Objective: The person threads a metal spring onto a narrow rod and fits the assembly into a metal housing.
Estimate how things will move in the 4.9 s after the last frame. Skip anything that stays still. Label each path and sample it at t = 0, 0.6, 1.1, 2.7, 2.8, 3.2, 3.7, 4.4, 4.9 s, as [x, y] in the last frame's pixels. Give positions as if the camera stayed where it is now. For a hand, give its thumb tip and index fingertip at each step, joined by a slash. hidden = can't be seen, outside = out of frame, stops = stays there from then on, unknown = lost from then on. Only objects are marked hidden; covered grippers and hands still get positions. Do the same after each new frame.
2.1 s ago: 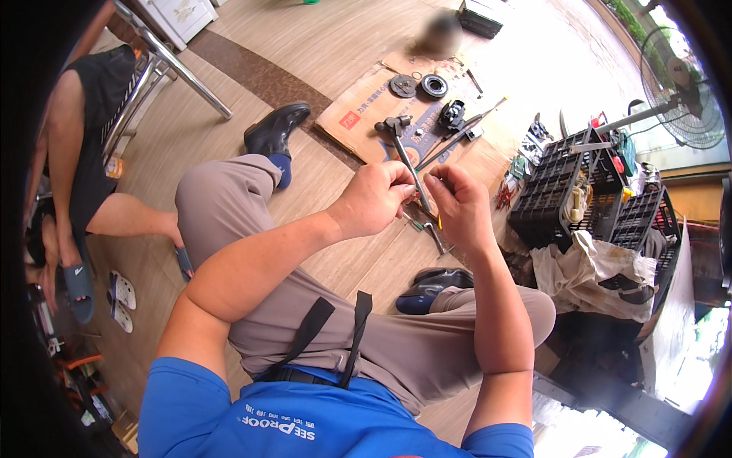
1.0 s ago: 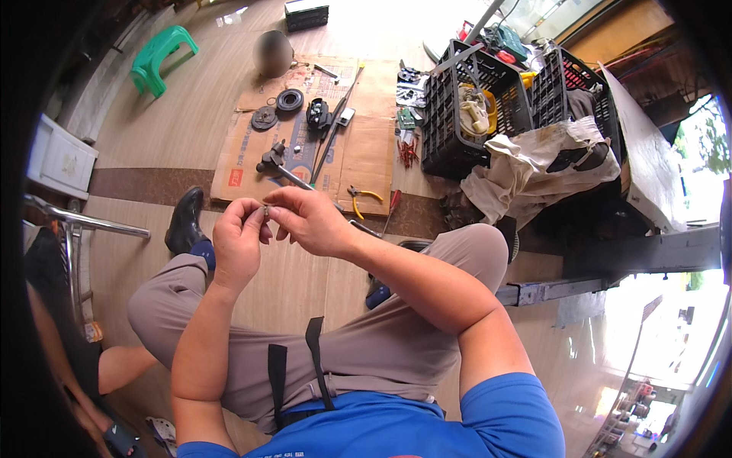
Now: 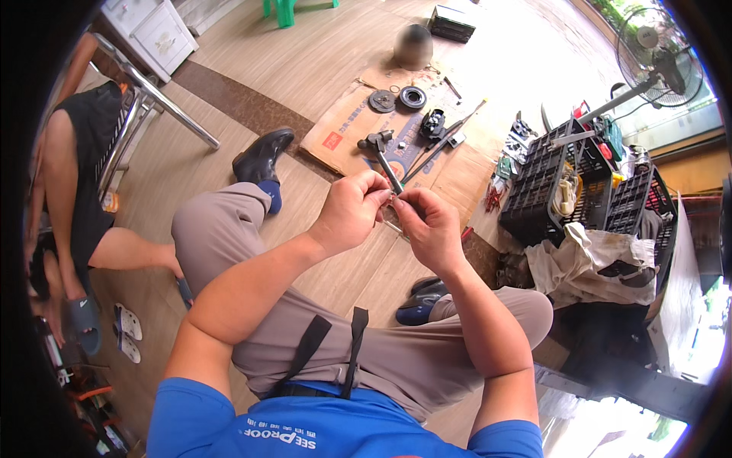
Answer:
right hand: [397, 202]/[396, 205] [406, 200]/[402, 208] [408, 198]/[406, 207] [397, 215]/[394, 209] [397, 216]/[394, 210] [408, 201]/[409, 201] [419, 188]/[418, 194] [395, 197]/[390, 186] [398, 201]/[396, 206]

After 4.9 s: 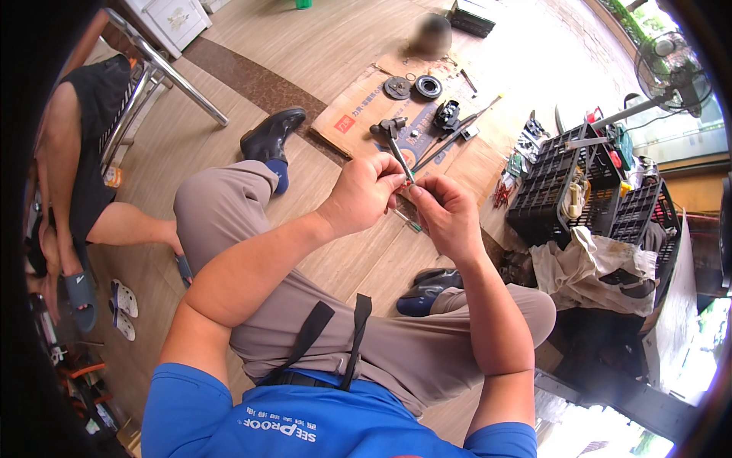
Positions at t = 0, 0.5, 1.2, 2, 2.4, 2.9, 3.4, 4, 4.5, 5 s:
small metal rod with spring and red seal: [407, 184] [414, 192] [407, 184] [409, 194] [411, 196] [400, 173] [410, 188] [415, 198] [403, 177] [405, 181]
left hand: [402, 176]/[404, 182] [409, 186]/[409, 193] [401, 174]/[402, 180] [406, 189]/[406, 194] [409, 190]/[407, 195] [396, 165]/[396, 173] [405, 181]/[404, 188] [411, 191]/[412, 196] [400, 167]/[401, 176] [400, 169]/[401, 177]
right hand: [413, 189]/[411, 193] [424, 179]/[421, 185] [412, 196]/[413, 195] [422, 186]/[423, 187] [425, 179]/[425, 183] [405, 205]/[405, 201] [422, 193]/[421, 194] [439, 178]/[434, 185] [443, 175]/[439, 168] [408, 190]/[405, 193]

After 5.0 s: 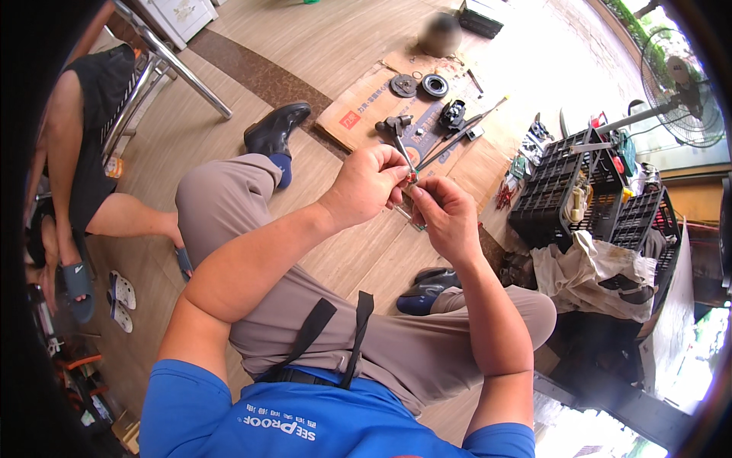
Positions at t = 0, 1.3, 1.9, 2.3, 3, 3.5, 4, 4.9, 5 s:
small metal rod with spring and red seal: [412, 180] [417, 196] [417, 196] [418, 188] [416, 187] [421, 199] [410, 175] [412, 180] [412, 181]
left hand: [407, 167]/[407, 175] [415, 188]/[415, 193] [415, 189]/[414, 196] [414, 181]/[413, 186] [411, 180]/[411, 186] [414, 192]/[414, 195] [406, 167]/[406, 174] unknown
right hand: [414, 189]/[411, 192] [433, 181]/[431, 187] [431, 183]/[430, 184] [432, 180]/[431, 182] [425, 194]/[427, 192] [437, 181]/[436, 182] [433, 187]/[429, 185] [415, 191]/[412, 193] [416, 192]/[414, 193]

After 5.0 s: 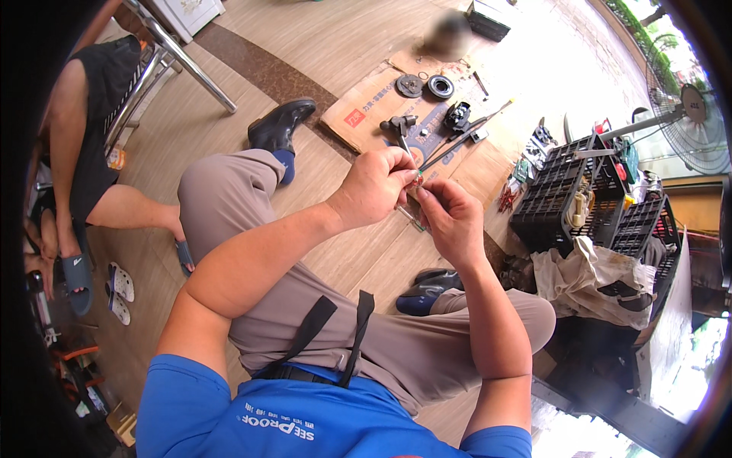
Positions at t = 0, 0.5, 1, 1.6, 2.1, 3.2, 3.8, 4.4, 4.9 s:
left hand: [414, 171]/[414, 179] [418, 183]/[417, 186] [421, 183]/[420, 188] [415, 172]/[415, 178] [422, 184]/[421, 190] [412, 164]/[412, 172] [413, 172]/[413, 178] [413, 174]/[413, 178] [418, 186]/[418, 187]
right hand: [421, 192]/[419, 193] [432, 188]/[431, 190] [437, 184]/[435, 188] [425, 196]/[426, 194] [440, 178]/[438, 181] [424, 185]/[421, 188] [426, 192]/[432, 163] [424, 191]/[423, 192] [433, 186]/[432, 189]

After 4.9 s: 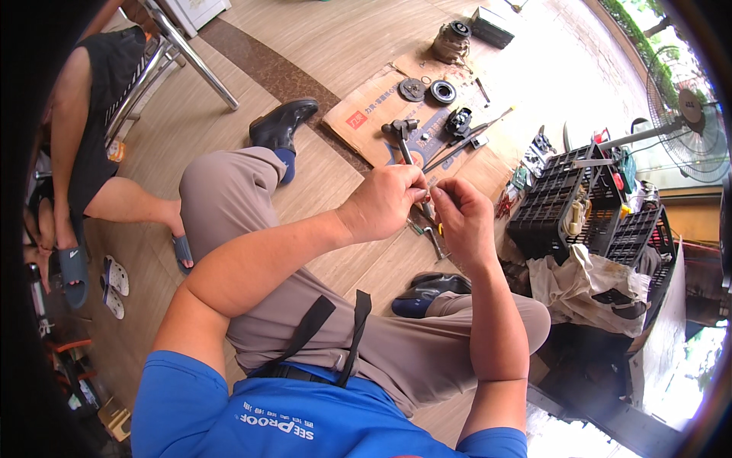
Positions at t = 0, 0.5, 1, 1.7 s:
small metal rod with spring and red seal: [428, 195] [421, 178] [425, 189] [421, 177]
left hand: [420, 190]/[420, 192] [417, 171]/[417, 177] [420, 184]/[419, 189] [417, 169]/[417, 176]

